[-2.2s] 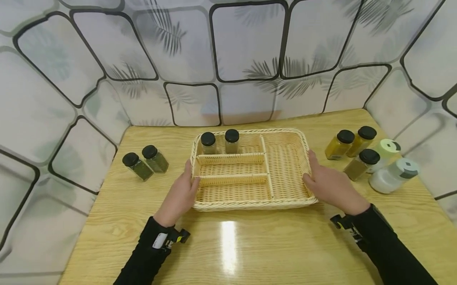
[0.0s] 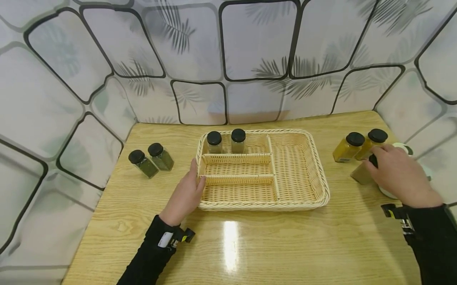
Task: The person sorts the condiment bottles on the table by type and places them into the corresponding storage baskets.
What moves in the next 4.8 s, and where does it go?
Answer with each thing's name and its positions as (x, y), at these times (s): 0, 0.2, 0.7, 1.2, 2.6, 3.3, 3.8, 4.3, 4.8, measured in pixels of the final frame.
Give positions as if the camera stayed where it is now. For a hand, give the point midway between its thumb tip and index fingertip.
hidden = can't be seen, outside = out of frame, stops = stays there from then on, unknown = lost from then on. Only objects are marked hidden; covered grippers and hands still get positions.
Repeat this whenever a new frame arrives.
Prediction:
brown spice jar with black lid: (366, 172) (365, 172) (364, 171) (363, 170) (296, 133) (263, 133) (258, 140) (258, 144) (257, 145)
right hand: (369, 160) (369, 160) (370, 159) (368, 160) (296, 126) (263, 127) (255, 135) (253, 140) (252, 143)

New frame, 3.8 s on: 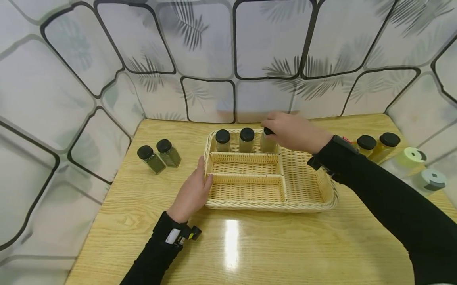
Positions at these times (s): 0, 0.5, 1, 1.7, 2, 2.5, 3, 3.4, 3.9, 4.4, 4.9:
right hand: (265, 135) (262, 140) (261, 142) (261, 141) (261, 140) (262, 140) (272, 138) (283, 137) (296, 144) (311, 153) (316, 158)

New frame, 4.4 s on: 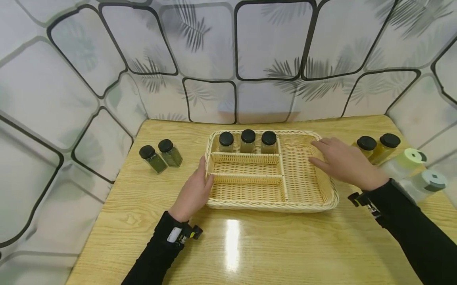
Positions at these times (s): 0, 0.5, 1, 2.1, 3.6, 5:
green herb jar with black lid: (170, 153) (170, 153) (170, 153) (170, 153) (175, 155) (195, 148)
right hand: (311, 153) (316, 158) (319, 154) stops

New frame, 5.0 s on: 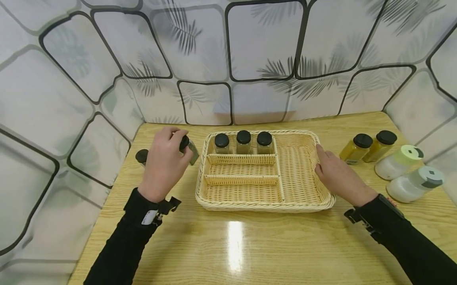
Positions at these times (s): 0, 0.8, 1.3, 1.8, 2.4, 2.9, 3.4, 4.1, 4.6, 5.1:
green herb jar with black lid: (189, 150) (233, 153) (252, 157) (260, 161) (266, 164) (267, 165) (266, 165) (263, 162) stops
left hand: (187, 140) (232, 143) (253, 149) (260, 152) (267, 159) (269, 161) (269, 161) (262, 150) (230, 143) (191, 137)

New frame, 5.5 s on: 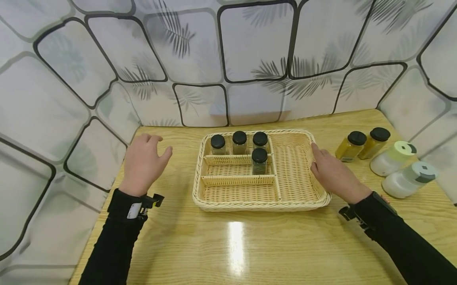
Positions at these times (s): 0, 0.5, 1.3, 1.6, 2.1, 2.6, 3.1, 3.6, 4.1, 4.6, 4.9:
green herb jar with black lid: hidden hidden (151, 167) (151, 167) (150, 166) (154, 165) (161, 160) (171, 157) (181, 156) (198, 153) (209, 155)
left hand: (166, 143) (158, 150) (149, 153) (147, 154) (146, 154) (150, 153) (157, 148) (166, 145) (177, 143) (196, 141) (208, 145)

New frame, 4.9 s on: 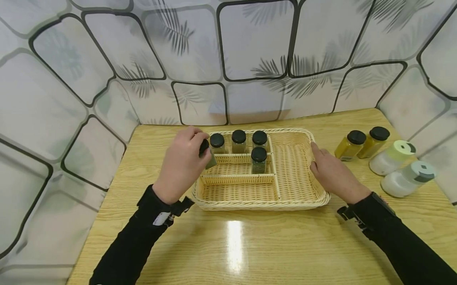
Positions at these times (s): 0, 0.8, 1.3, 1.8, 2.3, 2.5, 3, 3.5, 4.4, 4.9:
green herb jar with black lid: (208, 154) (220, 161) (221, 163) (220, 164) stops
left hand: (207, 144) (221, 152) (223, 157) (223, 160) (223, 159) (223, 159) (221, 157) (204, 154) (200, 157) (200, 156)

